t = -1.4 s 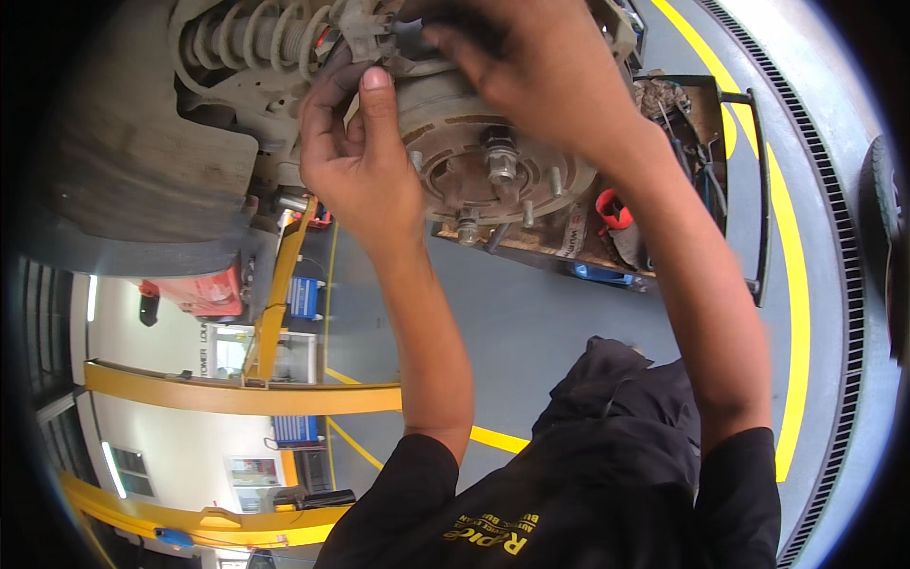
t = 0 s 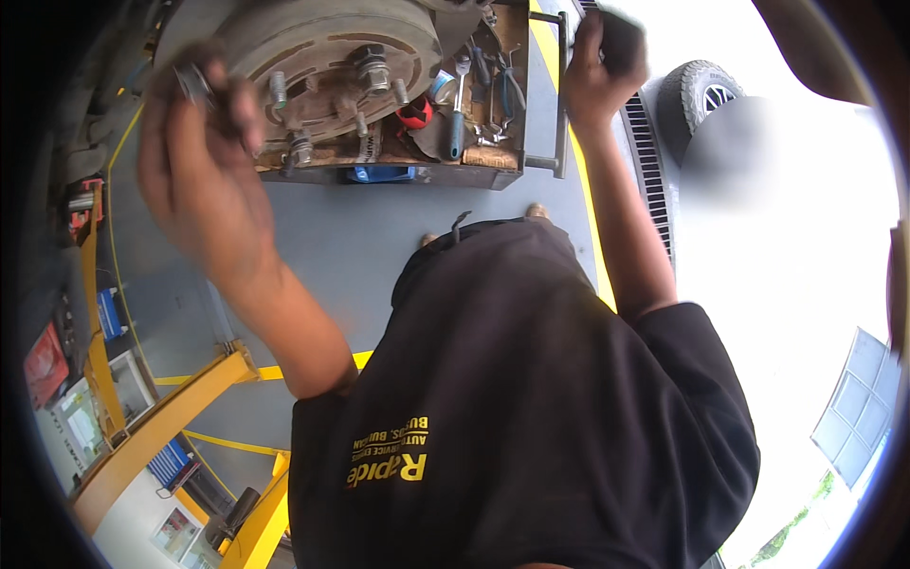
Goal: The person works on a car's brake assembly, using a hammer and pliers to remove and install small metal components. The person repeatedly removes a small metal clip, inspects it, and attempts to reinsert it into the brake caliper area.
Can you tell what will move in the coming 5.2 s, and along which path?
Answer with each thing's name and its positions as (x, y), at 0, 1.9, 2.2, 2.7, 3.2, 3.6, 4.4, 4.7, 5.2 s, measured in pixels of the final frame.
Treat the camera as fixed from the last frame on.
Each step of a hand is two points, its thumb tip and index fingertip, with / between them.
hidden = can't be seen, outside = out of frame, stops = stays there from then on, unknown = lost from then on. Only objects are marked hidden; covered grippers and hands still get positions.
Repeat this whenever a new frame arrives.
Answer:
screwdriver with blue and black handle: (614, 36) (591, 70) (475, 98) (369, 76) (241, 77) (287, 49) (605, 157) (580, 200) (359, 143)
small metal brake clip: (192, 81) hidden hidden hidden hidden hidden hidden hidden (281, 138)
left hand: (197, 87)/(209, 58) (249, 79)/(288, 50) outside outside outside (266, 7)/outside outside (341, 196)/(344, 182) (288, 142)/(287, 143)
right hand: (561, 18)/(562, 12) (584, 84)/(593, 75) (503, 178)/(542, 100) (418, 158)/(419, 81) (263, 206)/(258, 152) (289, 205)/(294, 149) (655, 260)/(625, 220) (596, 246)/(587, 230) (373, 159)/(354, 151)

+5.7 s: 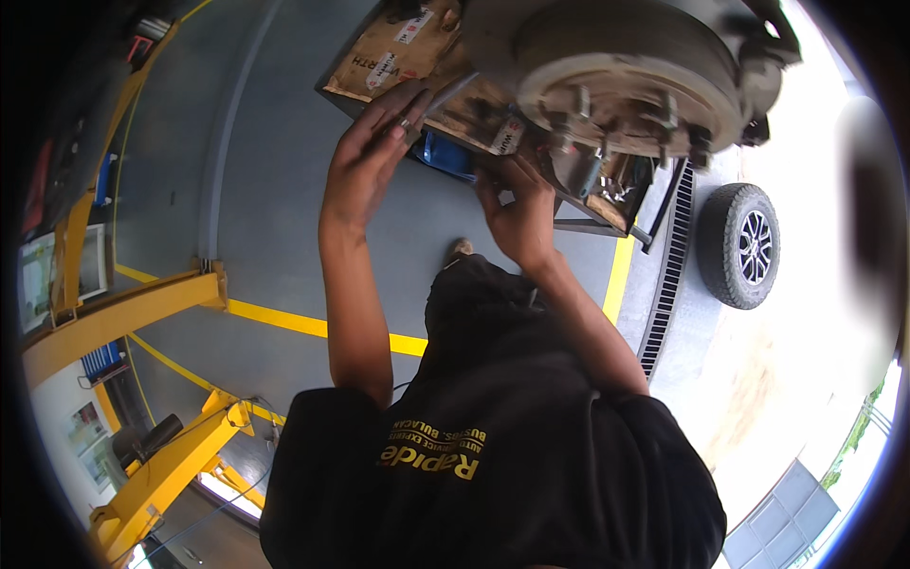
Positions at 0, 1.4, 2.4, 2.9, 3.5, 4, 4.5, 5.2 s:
small metal brake clip: (404, 127) (752, 54) (732, 45) hidden hidden hidden hidden hidden
small metal brake clip: hidden hidden hidden hidden hidden hidden (615, 178) (750, 141)
left hand: (404, 123)/(411, 86) (731, 44)/outside (721, 48)/outside (692, 35)/outside (603, 186)/(607, 175) (585, 175)/(586, 167) (583, 180)/(587, 167) (607, 184)/(602, 172)
right hand: (487, 177)/(487, 160) (751, 70)/(754, 69) (756, 76)/(759, 54) (763, 68)/(772, 52) (629, 181)/(626, 176) (612, 178)/(618, 174) (622, 184)/(616, 172) (755, 150)/(761, 144)

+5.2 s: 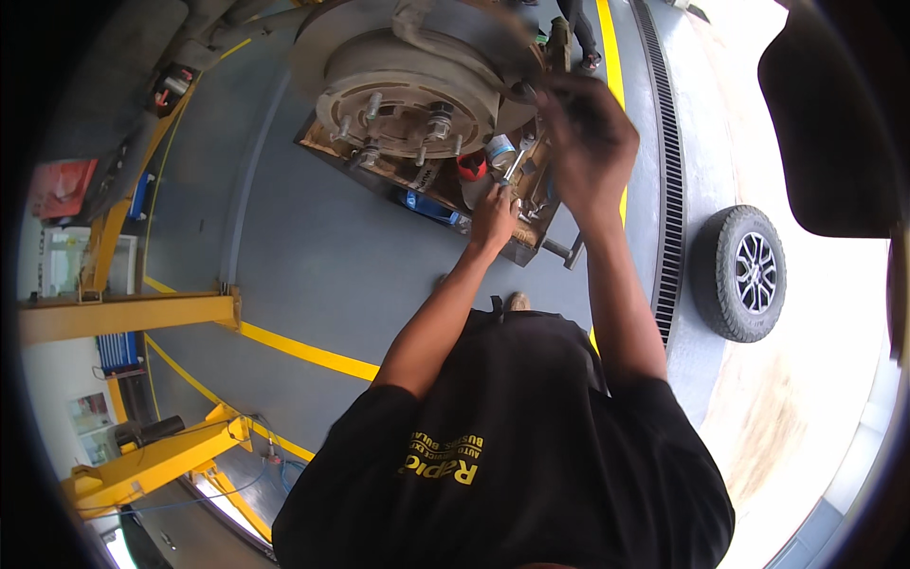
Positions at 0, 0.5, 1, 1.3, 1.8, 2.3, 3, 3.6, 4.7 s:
small metal brake clip: (523, 90) (434, 22) (428, 19) (427, 17) (439, 15) (431, 16) (444, 23) (440, 21) (433, 15)
left hand: (519, 203)/(512, 192) (437, 29)/outside (431, 27)/outside (430, 27)/(395, 1) (438, 24)/outside (439, 30)/outside (442, 28)/outside (437, 32)/outside (424, 33)/(406, 18)
right hand: (539, 97)/(542, 87) (474, 31)/(447, 16) (466, 20)/(449, 8) (472, 22)/(462, 13) (480, 15)/(462, 2) (453, 14)/outside (460, 21)/(461, 12) (454, 15)/(465, 6) (446, 30)/(466, 20)

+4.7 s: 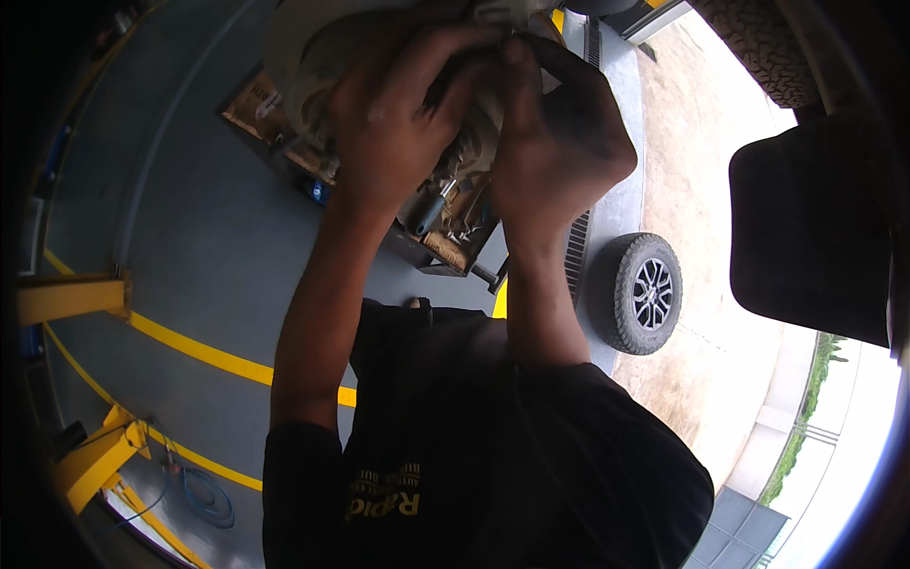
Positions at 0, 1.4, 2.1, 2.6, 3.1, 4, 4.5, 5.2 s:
small metal brake clip: (506, 34) hidden (494, 59) (501, 58) (499, 57) (498, 56) (494, 49) (483, 35)
left hand: (484, 50)/(483, 26) (486, 64)/(485, 46) (480, 68)/(485, 51) (482, 76)/(479, 58) (483, 75)/(481, 61) (489, 70)/(473, 56) (505, 64)/(465, 17) (473, 37)/outside
right hand: (510, 58)/(531, 53) (512, 62)/(525, 51) (505, 70)/(524, 55) (502, 73)/(509, 69) (530, 56)/(503, 62) (528, 49)/(507, 46) (524, 47)/(502, 54) (532, 48)/(539, 25)

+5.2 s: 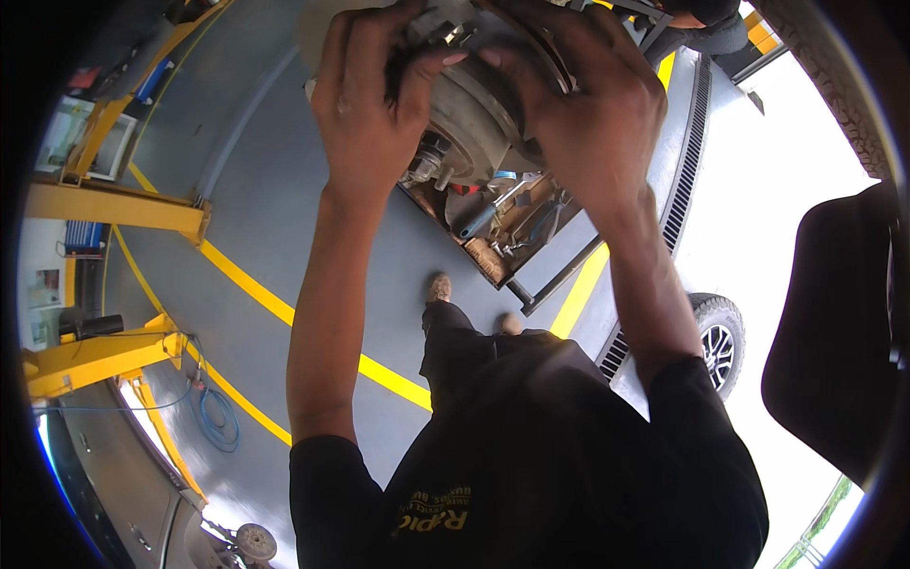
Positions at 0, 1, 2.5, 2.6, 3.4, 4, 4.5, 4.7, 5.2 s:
small metal brake clip: (456, 34) (455, 27) hidden hidden (473, 54) (467, 57) stops
left hand: (445, 38)/outside (461, 36)/outside (438, 53)/(432, 36) (441, 55)/(436, 38) (461, 60)/(449, 49) (450, 64)/(447, 52) (456, 67)/(429, 55) (453, 70)/(426, 61) (468, 63)/(420, 37)
right hand: (520, 45)/(525, 18) (504, 28)/(491, 7) (535, 241)/(528, 223) (537, 230)/(532, 212) (514, 58)/(504, 46) (523, 62)/(495, 40) (515, 60)/(498, 50) (514, 60)/(494, 49) (528, 46)/(502, 31)

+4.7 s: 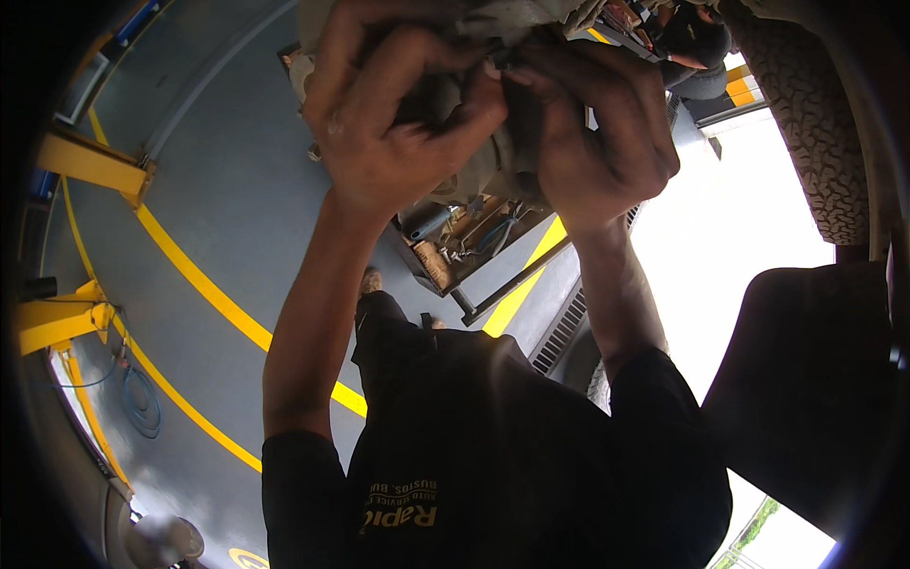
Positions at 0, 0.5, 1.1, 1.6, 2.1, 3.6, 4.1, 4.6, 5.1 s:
small metal brake clip: (496, 63) (494, 61) (498, 69) (495, 68) (496, 57) (492, 44) (503, 52) (515, 60) (526, 69)
left hand: (480, 72)/(461, 56) (495, 70)/(463, 29) (494, 93)/(465, 62) (484, 84)/(464, 74) (484, 74)/(457, 65) (475, 59)/outside (457, 37)/outside (470, 45)/(461, 1) (515, 87)/(515, 30)
right hand: (539, 79)/(531, 64) (555, 68)/(543, 48) (541, 78)/(543, 65) (546, 84)/(540, 58) (557, 72)/(552, 53) (536, 56)/(548, 27) (577, 194)/(578, 193) (404, 177)/(409, 169) (354, 116)/(373, 98)

